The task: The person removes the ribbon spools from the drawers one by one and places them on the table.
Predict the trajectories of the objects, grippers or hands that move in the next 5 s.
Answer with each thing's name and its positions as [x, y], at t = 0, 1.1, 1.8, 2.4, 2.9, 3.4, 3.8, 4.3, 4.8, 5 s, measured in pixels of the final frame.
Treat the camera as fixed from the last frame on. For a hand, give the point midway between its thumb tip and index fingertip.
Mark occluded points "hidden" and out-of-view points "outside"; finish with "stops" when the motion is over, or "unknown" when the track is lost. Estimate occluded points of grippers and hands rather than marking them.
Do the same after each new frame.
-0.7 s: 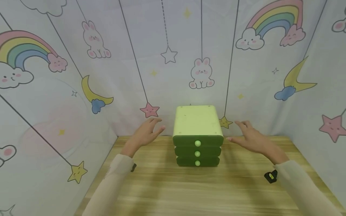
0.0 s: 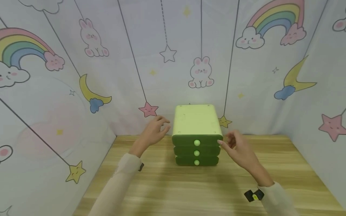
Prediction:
left hand: [168, 125] [180, 119] [185, 118] [186, 119] unknown
right hand: [218, 139] [195, 147] [192, 148] [193, 146] [192, 145] [191, 144] [192, 144] [191, 147] [192, 150] [193, 151]

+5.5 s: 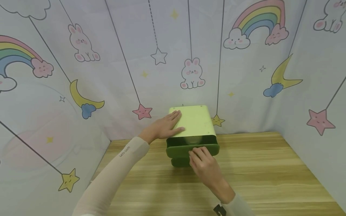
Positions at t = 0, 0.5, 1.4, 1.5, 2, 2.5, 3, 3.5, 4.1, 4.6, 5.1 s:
green plastic drawer with round knob: [192, 146] [193, 147] [194, 152] [194, 152] [194, 155] stops
white spool of cream ribbon: hidden [193, 139] [193, 145] [194, 146] [194, 149] stops
right hand: [187, 153] [187, 155] [188, 165] [188, 166] [188, 171] [188, 176] [189, 177] [188, 177] [188, 175] [189, 172] [193, 162]

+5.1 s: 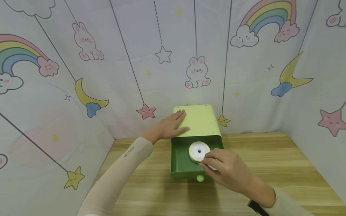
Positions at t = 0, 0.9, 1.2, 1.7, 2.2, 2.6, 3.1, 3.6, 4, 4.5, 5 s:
white spool of cream ribbon: [200, 152] [200, 152] [200, 152] [200, 152] [199, 154] [199, 157] [199, 157] [200, 156] [207, 151] [214, 141] [224, 132]
right hand: [198, 163] [197, 153] [195, 156] [191, 155] [191, 157] [191, 159] [191, 159] [193, 158] [198, 153] [204, 143] [213, 134]

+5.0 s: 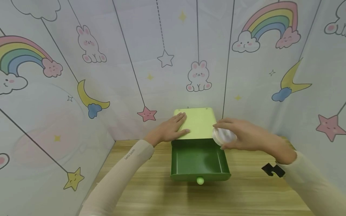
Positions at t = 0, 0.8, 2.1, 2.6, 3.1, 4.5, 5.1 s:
white spool of cream ribbon: [224, 136] [237, 134] [228, 151] [227, 153] [228, 153] stops
right hand: [213, 137] [226, 135] [219, 152] [219, 155] [220, 153] [224, 148] [216, 158]

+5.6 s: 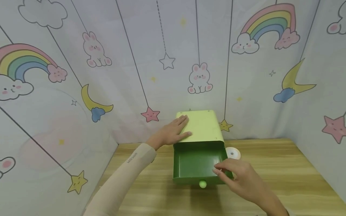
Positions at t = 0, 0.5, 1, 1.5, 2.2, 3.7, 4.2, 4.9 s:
green plastic drawer with round knob: [202, 163] [202, 163] [202, 163] [202, 163] [202, 162] [200, 157] [199, 154] [198, 150]
right hand: [210, 170] [201, 183] [197, 187] [197, 188] [197, 184] [193, 168] [193, 163] [193, 156]

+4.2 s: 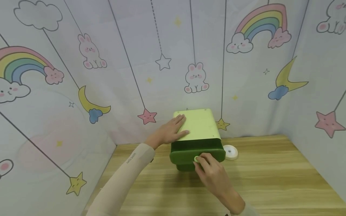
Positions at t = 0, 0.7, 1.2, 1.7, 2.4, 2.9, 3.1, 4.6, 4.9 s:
green plastic drawer with round knob: [197, 151] [197, 147] stops
right hand: [192, 161] [192, 154] [191, 150] [191, 148] [191, 148] [192, 156] [190, 160] [193, 166] [193, 169]

